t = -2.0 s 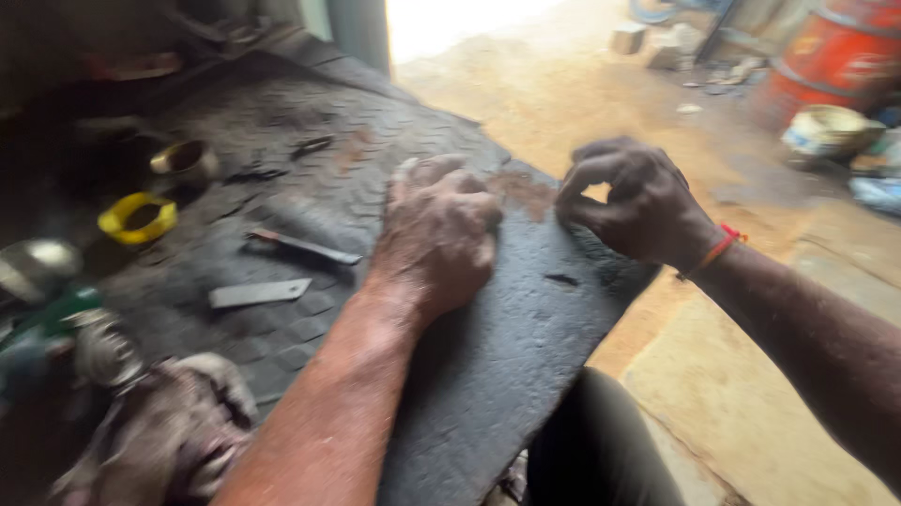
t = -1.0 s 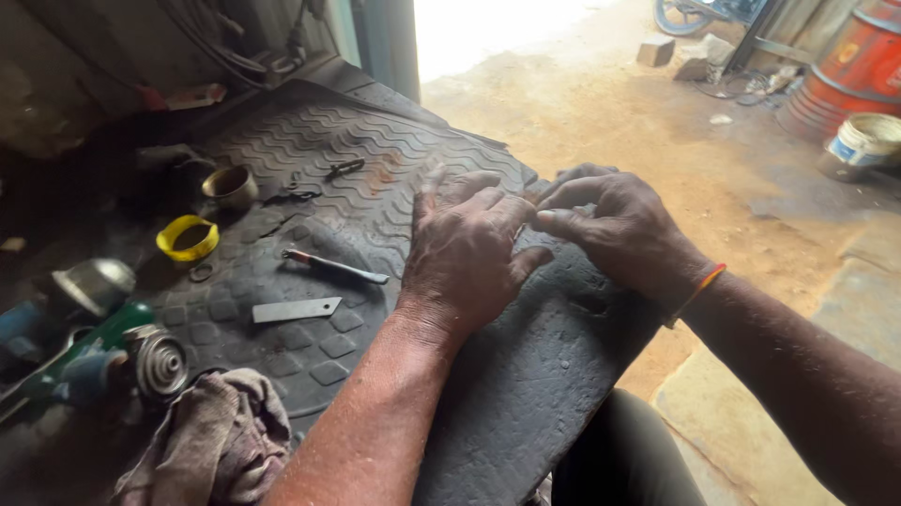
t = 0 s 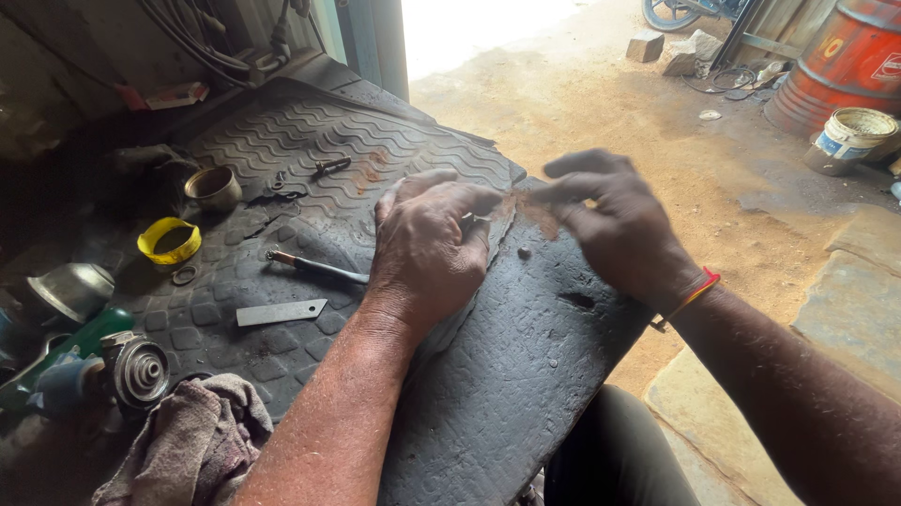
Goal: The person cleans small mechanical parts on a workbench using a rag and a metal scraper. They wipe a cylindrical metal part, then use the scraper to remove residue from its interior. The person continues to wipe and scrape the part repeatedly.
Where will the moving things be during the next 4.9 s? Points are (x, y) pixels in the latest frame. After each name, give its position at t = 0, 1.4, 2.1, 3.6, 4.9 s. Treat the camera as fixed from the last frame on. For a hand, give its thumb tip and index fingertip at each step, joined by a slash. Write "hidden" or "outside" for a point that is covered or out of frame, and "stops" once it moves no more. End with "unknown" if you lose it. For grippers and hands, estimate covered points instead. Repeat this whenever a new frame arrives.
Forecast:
left hand: (478, 218)/(498, 198) (486, 227)/(499, 187) (491, 214)/(487, 155) outside (277, 223)/(300, 259)
right hand: (550, 209)/(536, 213) (522, 231)/(534, 232) (596, 154)/(578, 180) (582, 169)/(575, 162) (441, 233)/(447, 242)

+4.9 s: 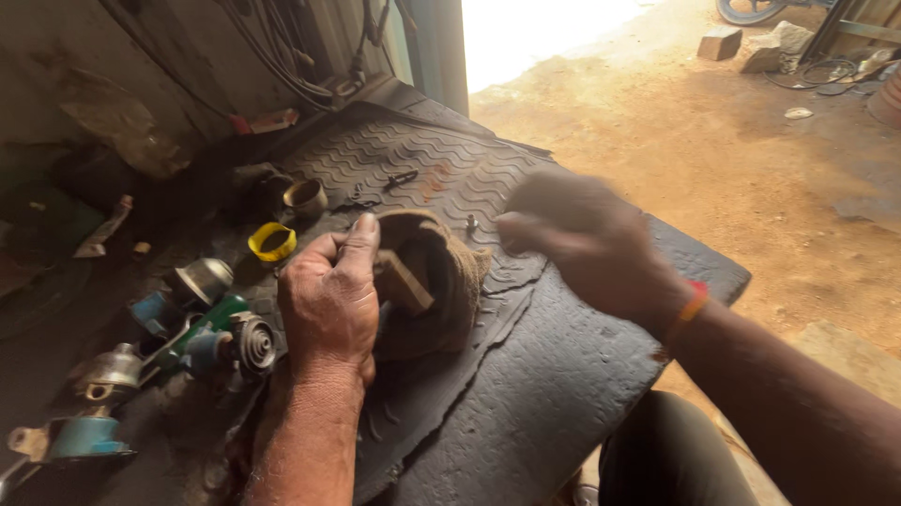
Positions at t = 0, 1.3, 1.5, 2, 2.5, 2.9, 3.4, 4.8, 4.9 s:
brown cleaning rag: (427, 285) (365, 259) (375, 262) (368, 277) (374, 281) (382, 294) (395, 324) (387, 291) (388, 290)
left hand: (365, 223)/(381, 255) (349, 228)/(347, 211) (349, 230)/(351, 216) (322, 230)/(334, 225) (340, 239)/(342, 214) (346, 230)/(354, 220) (349, 238)/(345, 222) (347, 241)/(336, 224) (340, 241)/(330, 226)
right hand: (504, 231)/(509, 239) (369, 219)/(368, 206) (373, 228)/(372, 216) (360, 254)/(332, 216) (360, 253)/(336, 219) (371, 252)/(354, 217) (359, 268)/(330, 230) (369, 255)/(376, 246) (373, 236)/(377, 237)

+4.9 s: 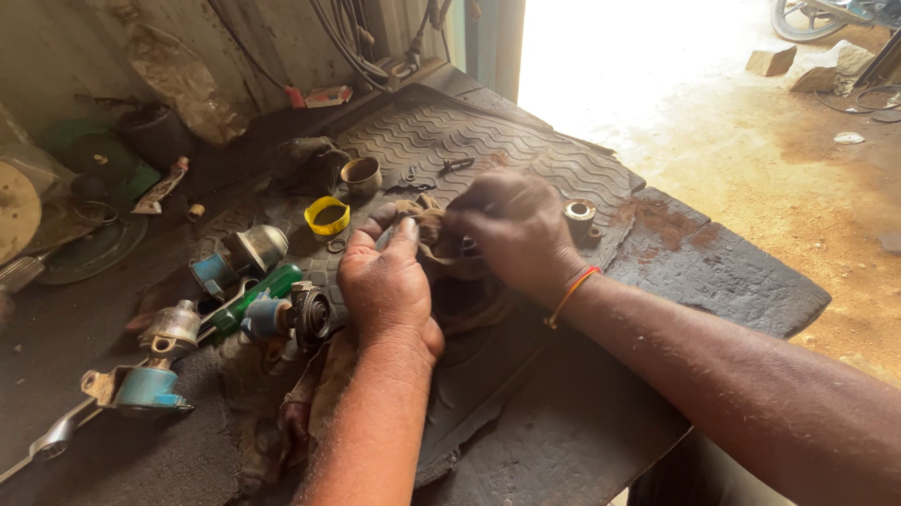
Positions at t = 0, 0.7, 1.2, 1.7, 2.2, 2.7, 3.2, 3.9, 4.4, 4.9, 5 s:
brown cleaning rag: (453, 274) (474, 259) (474, 257) (470, 269) (467, 281) (467, 284) (475, 281) (458, 289) (459, 271) (470, 268) (472, 251)
small black ring seal: hidden hidden hidden hidden hidden hidden hidden (407, 201) (421, 204) (435, 206) (425, 206)
left hand: (407, 219)/(397, 203) (461, 226)/(440, 191) (448, 208)/(441, 209) (434, 201)/(444, 207) (418, 199)/(436, 208) (422, 214)/(426, 212) (420, 227)/(408, 195) (400, 206)/(406, 201) (428, 218)/(428, 216) (438, 214)/(434, 214) (429, 215)/(422, 214)
right hand: (447, 216)/(450, 219) (469, 194)/(464, 210) (474, 198)/(459, 201) (452, 217)/(451, 226) (444, 217)/(460, 213) (445, 241)/(448, 231) (462, 191)/(450, 196) (447, 234)/(443, 213) (445, 214)/(446, 193) (472, 179)/(468, 176) (486, 173)/(471, 174)

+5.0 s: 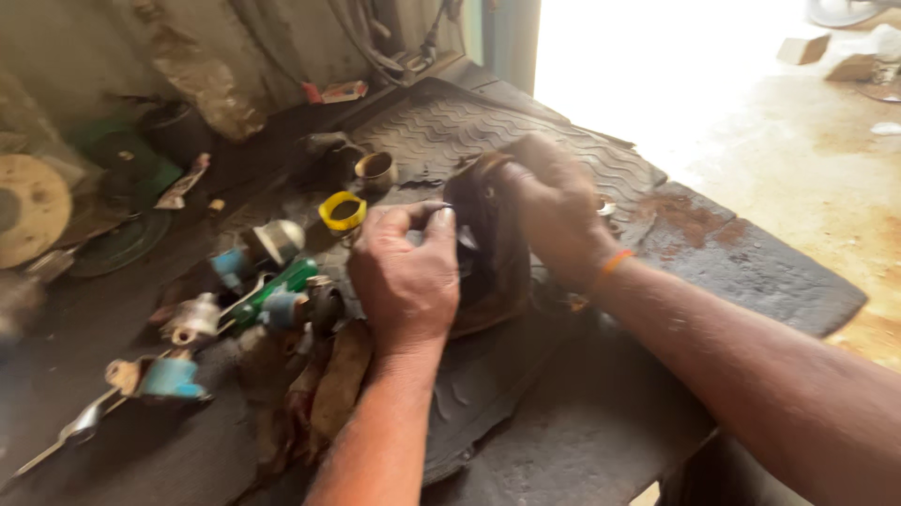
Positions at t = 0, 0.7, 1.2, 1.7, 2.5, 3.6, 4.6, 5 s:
brown cleaning rag: (489, 250) (479, 262) (487, 272) (466, 202) (481, 297) (489, 231) (405, 227) (489, 282)
small black ring seal: (442, 205) (430, 200) (482, 224) (543, 251) (439, 211) hidden hidden hidden
left hand: (446, 214)/(438, 213) (423, 207)/(427, 201) (468, 235)/(480, 225) (531, 252)/(538, 250) (439, 211)/(452, 209) (479, 204)/(481, 179) (365, 200)/(389, 194) (426, 198)/(464, 210)
right hand: (503, 172)/(488, 173) (478, 192)/(463, 182) (469, 200)/(468, 205) (477, 183)/(471, 192) (459, 217)/(448, 202) (477, 227)/(480, 226) (434, 284)/(421, 282) (474, 207)/(470, 200)

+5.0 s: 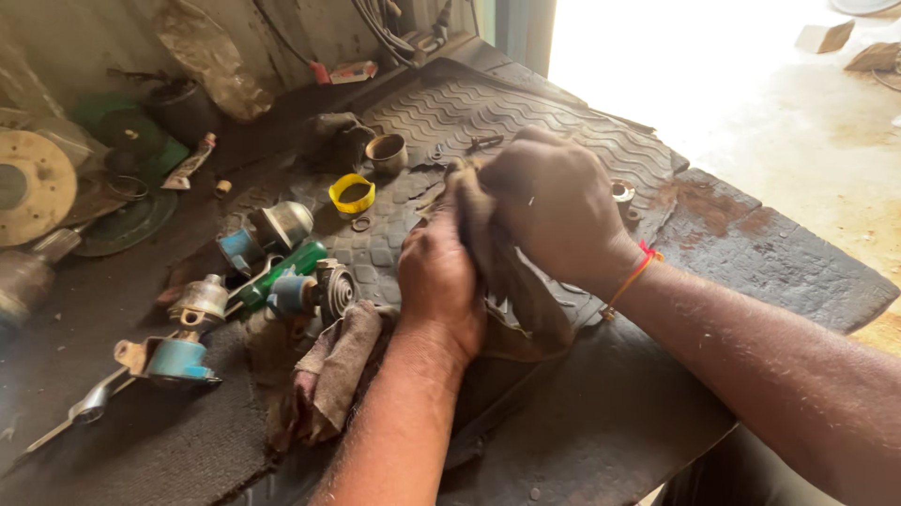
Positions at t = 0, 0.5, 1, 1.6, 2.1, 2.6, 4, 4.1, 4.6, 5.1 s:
brown cleaning rag: (504, 267) (499, 288) (492, 299) (487, 304) (473, 304) (484, 295) (481, 255) (489, 254) stops
small black ring seal: hidden hidden hidden (479, 196) (439, 181) hidden (439, 188) (440, 188) stops
left hand: (440, 178)/(479, 193) (473, 193)/(460, 225) (467, 196)/(426, 218) (478, 199)/(474, 185) (438, 184)/(434, 183) (466, 202)/(468, 202) (438, 189)/(441, 186) (450, 195)/(453, 201) (465, 209)/(476, 205) (438, 195)/(445, 196)
right hand: (490, 189)/(487, 181) (479, 197)/(464, 199) (498, 175)/(482, 180) (492, 186)/(478, 187) (461, 284)/(464, 266) (471, 207)/(455, 191) (504, 157)/(496, 158) (500, 155)/(492, 152) (493, 184)/(475, 173) (521, 156)/(497, 151)

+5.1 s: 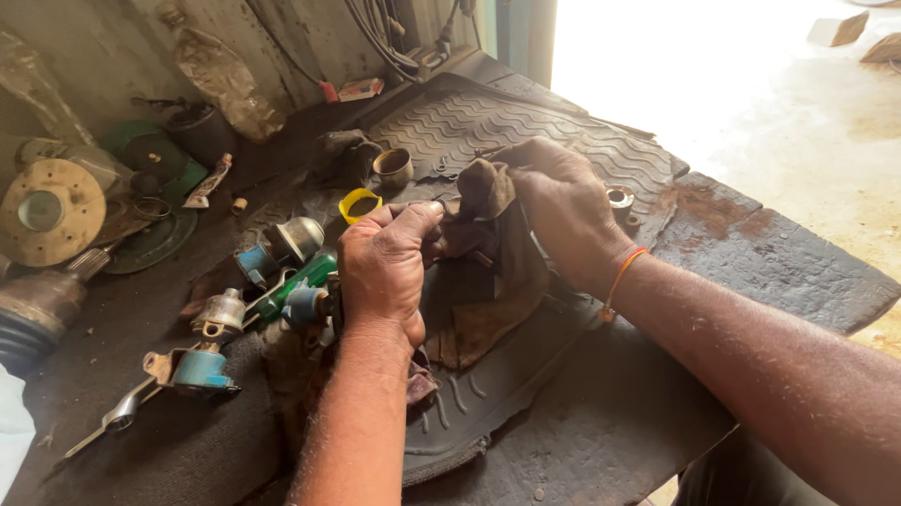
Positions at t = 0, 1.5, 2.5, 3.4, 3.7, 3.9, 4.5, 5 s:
brown cleaning rag: (487, 267) (498, 277) (508, 282) (486, 295) (495, 288) (502, 290) (506, 280) (508, 281)
small black ring seal: (439, 205) hidden hidden hidden (443, 182) (477, 191) hidden hidden
left hand: (432, 208)/(439, 208) (461, 210)/(452, 209) (464, 218)/(457, 215) (448, 205)/(454, 210) (447, 188)/(452, 191) (477, 197)/(480, 187) (474, 197)/(478, 206) (462, 196)/(465, 203)
right hand: (512, 167)/(489, 163) (489, 183)/(479, 196) (477, 204)/(498, 212) (466, 222)/(459, 196) (471, 195)/(491, 201) (482, 196)/(480, 196) (484, 179)/(504, 196) (487, 179)/(511, 208)

